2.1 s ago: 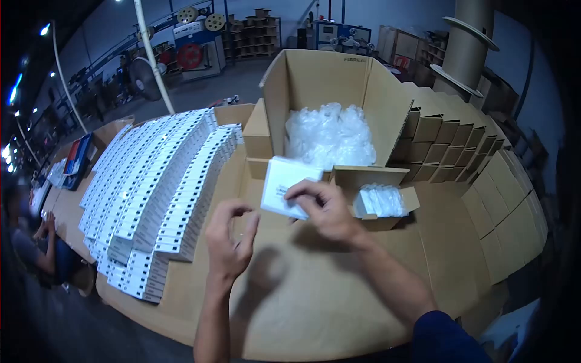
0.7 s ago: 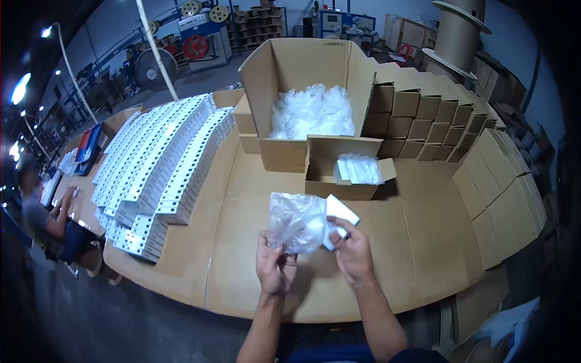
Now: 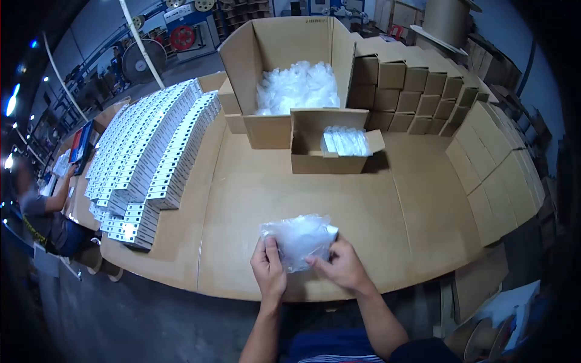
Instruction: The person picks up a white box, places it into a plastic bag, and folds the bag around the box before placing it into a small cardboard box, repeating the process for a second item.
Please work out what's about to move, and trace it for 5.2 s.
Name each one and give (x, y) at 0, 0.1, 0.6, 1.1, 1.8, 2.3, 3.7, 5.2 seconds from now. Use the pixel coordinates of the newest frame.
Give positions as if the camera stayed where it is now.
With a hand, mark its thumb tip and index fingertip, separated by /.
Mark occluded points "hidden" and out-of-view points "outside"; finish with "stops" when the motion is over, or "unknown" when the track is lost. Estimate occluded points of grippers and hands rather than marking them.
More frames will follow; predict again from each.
small white box: (320, 240) (319, 240) (329, 226) (330, 228) (338, 234) (357, 233) (341, 220) (324, 242)
clear plastic bag: (298, 241) (294, 245) (299, 249) (314, 245) (322, 251) (323, 246) (332, 253) (324, 242)
left hand: (270, 237)/(283, 243) (262, 235)/(276, 244) (278, 243)/(260, 231) (311, 242)/(304, 235) (311, 234)/(302, 220) (294, 207)/(299, 197) (337, 260)/(325, 238) (298, 243)/(302, 223)
right hand: (309, 256)/(312, 246) (310, 260)/(311, 253) (314, 248)/(321, 244) (317, 250)/(325, 243) (328, 251)/(331, 247) (341, 250)/(346, 248) (355, 224)/(344, 221) (348, 240)/(347, 237)

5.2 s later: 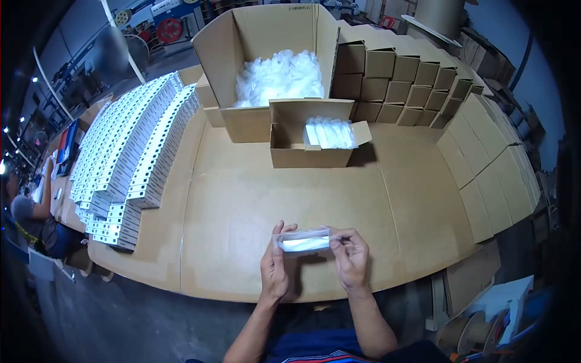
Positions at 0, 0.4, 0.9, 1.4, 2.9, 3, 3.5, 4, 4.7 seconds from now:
small white box: (304, 243) (309, 249) (303, 247) (307, 250) (302, 124) (302, 128) (302, 138) hidden hidden
clear plastic bag: (304, 243) (309, 247) (305, 242) (307, 250) (302, 124) (302, 128) (302, 138) hidden hidden
left hand: (276, 245)/(281, 223) (300, 248)/(300, 233) (284, 236)/(293, 237) (295, 249)/(289, 226) (302, 175)/(301, 149) (301, 177)/(302, 152) (298, 186)/(300, 159) (165, 248)/(151, 236) (121, 257)/(108, 244)
right hand: (330, 241)/(330, 237) (333, 237)/(337, 236) (316, 258)/(313, 248) (316, 258)/(315, 241) (307, 135)/(313, 127) (306, 138)/(311, 129) (307, 144)/(313, 145) (277, 152)/(285, 126) (132, 242)/(115, 234)

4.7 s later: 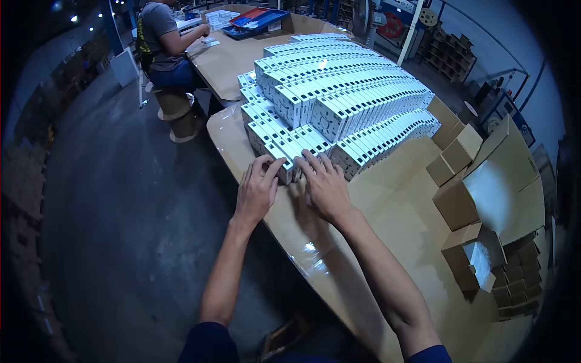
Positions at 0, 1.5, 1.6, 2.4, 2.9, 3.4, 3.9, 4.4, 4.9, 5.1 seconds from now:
small white box: (281, 164) (527, 214) (526, 208) (518, 189) (526, 197) (525, 195) (520, 200) (536, 218) (512, 315) (485, 328)
clear plastic bag: hidden hidden hidden (501, 182) (504, 184) (505, 183) (501, 182) (521, 206) (474, 296) (466, 316)
left hand: (276, 181)/(283, 159) (469, 189)/(472, 190) (462, 186)/(463, 184) (496, 191)/(490, 180) (482, 193)/(486, 169) (503, 176)/(498, 173) (498, 168)/(488, 168) (517, 207)/(516, 196) (482, 290)/(475, 290) (467, 319)/(466, 311)
right hand: (307, 185)/(299, 159) (514, 224)/(514, 214) (514, 215)/(515, 206) (509, 191)/(509, 190) (519, 193)/(516, 195) (517, 190)/(515, 193) (512, 194)/(508, 195) (528, 219)/(523, 220) (469, 329)/(491, 315) (463, 328)/(463, 327)

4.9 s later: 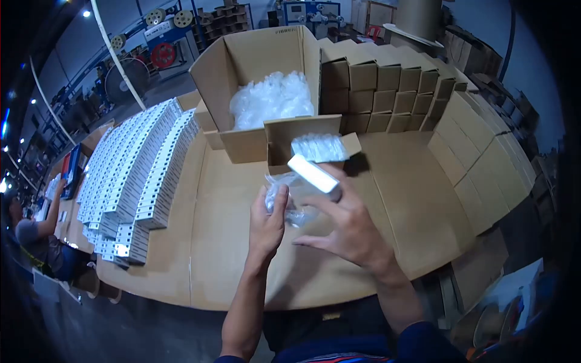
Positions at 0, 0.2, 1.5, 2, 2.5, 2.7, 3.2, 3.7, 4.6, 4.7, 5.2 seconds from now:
small white box: (313, 178) (333, 206) (347, 237) (337, 235) (336, 247) (335, 241) (345, 227) (317, 236) (318, 240) (316, 240) (310, 236)
clear plastic bag: (289, 200) (307, 219) (319, 235) (319, 254) (320, 249) (313, 247) (320, 263) (314, 263) (320, 261) (319, 260) (315, 254)
left hand: (284, 189)/(287, 194) (309, 221)/(302, 215) (302, 241)/(290, 224) (318, 252)/(314, 242) (299, 244)/(294, 236) (322, 259)/(307, 237) (320, 265)/(306, 243) (322, 263)/(300, 236) (306, 251)/(301, 244) (301, 248)/(298, 244) (294, 245)/(288, 244)
right hand: (298, 236)/(303, 202) (322, 229)/(325, 225) (340, 246)/(338, 252) (329, 248)/(328, 246) (322, 263)/(326, 255) (323, 259)/(326, 253) (350, 250)/(348, 237) (321, 258)/(317, 236) (339, 239)/(321, 227) (336, 245)/(320, 227) (341, 236)/(340, 233)

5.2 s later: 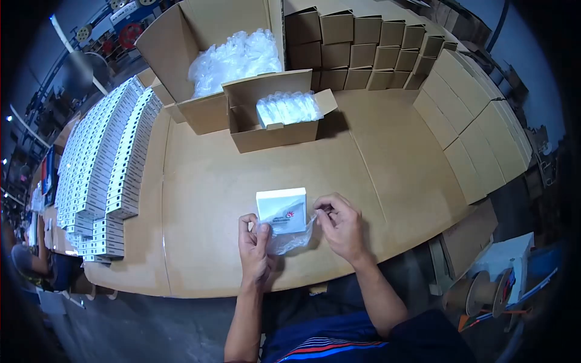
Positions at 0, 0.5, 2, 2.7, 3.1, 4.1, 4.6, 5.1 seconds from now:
small white box: (282, 211) (285, 225) (288, 236) (282, 233) (285, 231) (288, 235) (289, 229) (283, 228)
left hand: (264, 222)/(258, 221) (263, 230)/(256, 229) (264, 228)/(261, 227) (252, 221)/(245, 228) (272, 229)/(271, 215) (271, 224)/(273, 227) (271, 209)/(271, 209) (264, 217)/(272, 215)
right hand: (318, 209)/(316, 206) (310, 214)/(312, 206) (295, 223)/(293, 215) (293, 233)/(287, 206) (288, 231)/(287, 215) (294, 232)/(299, 224) (298, 221)/(288, 216) (293, 234)/(291, 220)

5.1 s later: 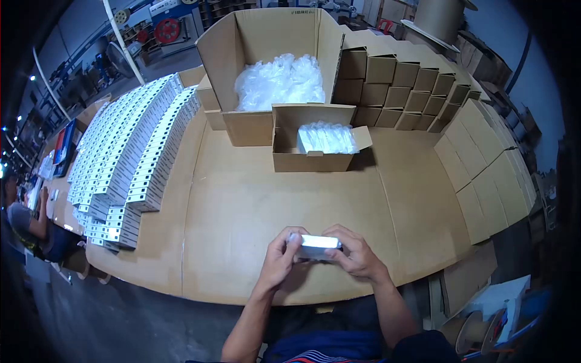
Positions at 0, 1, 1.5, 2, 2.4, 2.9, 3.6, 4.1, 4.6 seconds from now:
small white box: (316, 247) (303, 156) (299, 135) (294, 142) stops
clear plastic bag: (316, 247) (303, 156) (299, 135) (294, 142) stops
small white box: hidden hidden hidden hidden (128, 204) (129, 210) (171, 176) (293, 54) (307, 52)
left hand: (300, 235)/(307, 234) (280, 180)/(274, 154) (279, 174)/(273, 149) (278, 184)/(270, 150) (160, 221)/(143, 205) (143, 221)/(133, 206) (187, 205)/(183, 193) (258, 73)/(249, 73) (243, 43)/(244, 43)
right hand: (325, 253)/(323, 241) (313, 163)/(322, 157) (299, 140)/(303, 137) (298, 148)/(304, 143) (192, 206)/(175, 183) (155, 199)/(144, 189) (195, 188)/(188, 176) (291, 75)/(285, 63) (285, 62)/(295, 56)

